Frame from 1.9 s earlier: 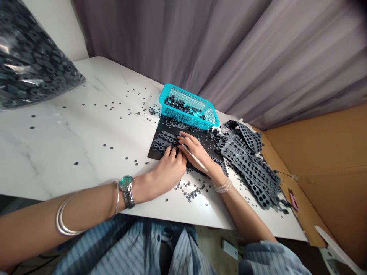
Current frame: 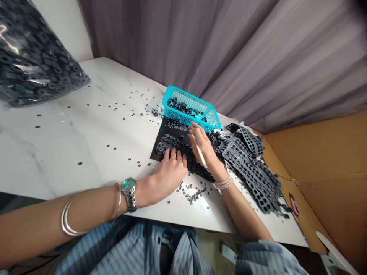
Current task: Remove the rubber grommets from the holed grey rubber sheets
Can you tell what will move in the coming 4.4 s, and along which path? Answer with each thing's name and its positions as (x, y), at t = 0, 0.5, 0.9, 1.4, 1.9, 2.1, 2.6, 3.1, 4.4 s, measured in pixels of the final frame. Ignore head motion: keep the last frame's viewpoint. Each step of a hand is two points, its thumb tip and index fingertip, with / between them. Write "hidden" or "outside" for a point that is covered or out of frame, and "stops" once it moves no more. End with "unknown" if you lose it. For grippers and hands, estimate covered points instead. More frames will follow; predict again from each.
white pen-shaped tool: (200, 151) (196, 152) (190, 153) (196, 142) (188, 149) (186, 149) (198, 142) (226, 141) (227, 156)
long grey rubber sheet with grommets: (189, 156) (189, 156) (189, 156) (189, 156) (189, 156) (189, 156) (189, 156) (186, 153) (177, 146)
left hand: (181, 165)/(184, 156) (182, 166)/(183, 157) (183, 167)/(182, 158) (183, 166)/(184, 154) (181, 167)/(181, 157) (180, 167)/(181, 158) (183, 166)/(185, 155) (170, 151)/(173, 148) (192, 155)/(190, 155)
right hand: (189, 136)/(184, 135) (177, 143)/(175, 144) (177, 143)/(173, 143) (181, 133)/(180, 135) (172, 141)/(171, 143) (172, 140)/(170, 142) (185, 126)/(182, 125) (217, 129)/(216, 129) (209, 155)/(210, 161)

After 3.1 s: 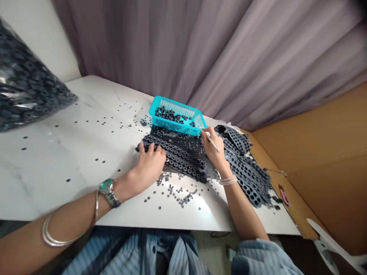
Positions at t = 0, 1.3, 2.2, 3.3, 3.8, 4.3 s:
white pen-shaped tool: (212, 143) (213, 156) (213, 159) (211, 159) (210, 157) (221, 156)
long grey rubber sheet with grommets: (174, 158) (166, 153) (172, 152) stops
left hand: (160, 157)/(163, 154) (180, 159)/(179, 160) (187, 165)/(188, 163) (189, 166)/(187, 166) (190, 163)/(189, 167) (186, 152)/(189, 146)
right hand: (203, 132)/(202, 132) (197, 157)/(198, 163) (198, 159)/(198, 165) (197, 159)/(198, 165) (197, 160)/(198, 165) (204, 153)/(205, 160)

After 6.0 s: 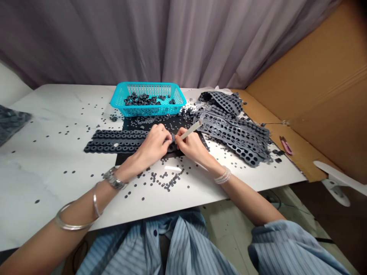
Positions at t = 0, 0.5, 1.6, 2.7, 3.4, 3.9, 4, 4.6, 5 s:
white pen-shaped tool: (190, 131) (200, 127) (199, 128) (186, 134) (192, 129) (193, 130) (190, 132) (185, 134) (183, 135)
handful of black rubber grommets: hidden hidden hidden hidden (157, 130) (148, 133) (150, 133) (159, 137) (165, 140)
left hand: (169, 138)/(171, 142) (162, 130)/(165, 125) (147, 97)/(147, 88) (168, 144)/(168, 149) (156, 131)/(160, 125) (151, 124)/(151, 126) (155, 125)/(152, 133) (165, 145)/(166, 146) (162, 137)/(164, 140)
right hand: (177, 136)/(179, 142) (181, 128)/(184, 134) (179, 129)/(182, 135) (173, 139)/(175, 145) (178, 135)/(181, 140) (174, 134)/(178, 140) (172, 135)/(176, 141) (171, 138)/(173, 144) (170, 139)/(173, 144)

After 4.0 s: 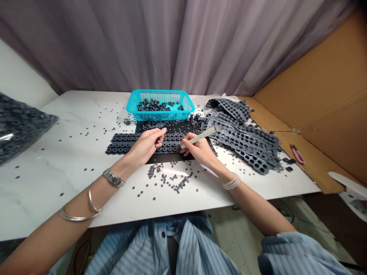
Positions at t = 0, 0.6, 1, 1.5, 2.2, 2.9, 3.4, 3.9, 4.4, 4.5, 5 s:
white pen-shaped tool: (200, 137) (194, 139) (192, 140) (202, 134) (203, 133) (195, 134) (201, 131) (201, 134) (200, 133) (199, 134) (196, 135)
handful of black rubber grommets: (161, 137) (169, 141) (174, 144) (171, 136) (164, 144) (161, 136) (158, 131) (162, 132) hidden hidden hidden
left hand: (167, 129)/(163, 137) (174, 149)/(175, 150) (172, 141)/(173, 144) (170, 137)/(173, 133) (166, 142)/(169, 135) (176, 142)/(178, 143) (165, 125)/(164, 125) (166, 127)/(167, 123) (172, 131)/(171, 134) (174, 142)/(176, 141) (175, 144)/(175, 145)
right hand: (182, 139)/(185, 145) (180, 143)/(183, 148) (179, 143)/(182, 148) (187, 137)/(190, 144) (187, 133)/(189, 140) (182, 137)/(184, 142) (187, 133)/(188, 139) (189, 131)/(191, 138) (183, 134)/(187, 140) (183, 135)/(185, 141) (181, 137)/(183, 144)

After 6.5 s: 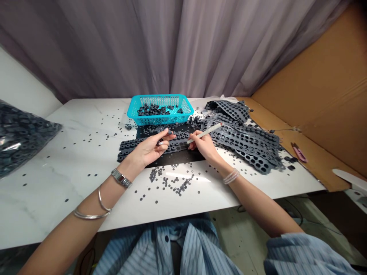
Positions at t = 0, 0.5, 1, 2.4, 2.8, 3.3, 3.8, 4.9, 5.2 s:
white pen-shaped tool: (205, 132) (229, 126) (229, 128) (192, 130) (198, 130) (202, 130) (200, 131) (193, 134) (202, 130)
handful of black rubber grommets: hidden hidden hidden hidden hidden (172, 132) (163, 142) (170, 137) (168, 132)
left hand: (168, 130)/(168, 132) (185, 118)/(182, 120) (161, 77)/(162, 84) (177, 143)/(176, 146) (171, 131)/(169, 131) (169, 133)/(170, 132) (163, 141)/(167, 134) (171, 137)/(171, 137) (168, 134)/(169, 130)
right hand: (190, 135)/(190, 140) (212, 121)/(210, 127) (210, 121)/(208, 129) (182, 137)/(182, 141) (184, 134)/(185, 140) (190, 130)/(192, 137) (186, 132)/(188, 138) (180, 139)/(182, 145) (187, 132)/(188, 138)

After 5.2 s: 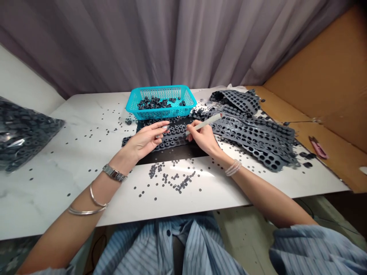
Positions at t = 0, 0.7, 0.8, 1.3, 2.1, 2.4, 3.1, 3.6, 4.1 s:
white pen-shaped tool: (204, 124) (205, 123) (200, 125) (196, 125) (204, 121) (203, 123) (199, 127) stops
handful of black rubber grommets: (167, 126) (163, 134) (161, 132) (161, 132) (160, 133) (162, 134) (161, 134) (162, 134) (169, 140)
left hand: (167, 129)/(168, 124) (164, 129)/(168, 126) (161, 128)/(168, 125) (176, 137)/(177, 133) (165, 126)/(163, 126) (167, 127)/(166, 126) (163, 128)/(169, 125) (166, 127)/(173, 125) (172, 140)/(177, 137)
right hand: (188, 126)/(189, 133) (187, 125)/(189, 132) (184, 127)/(186, 134) (181, 130)/(183, 136) (187, 123)/(189, 130) (187, 126)/(189, 133) (182, 127)/(185, 136) (181, 129)/(183, 137) (181, 132)/(183, 138)

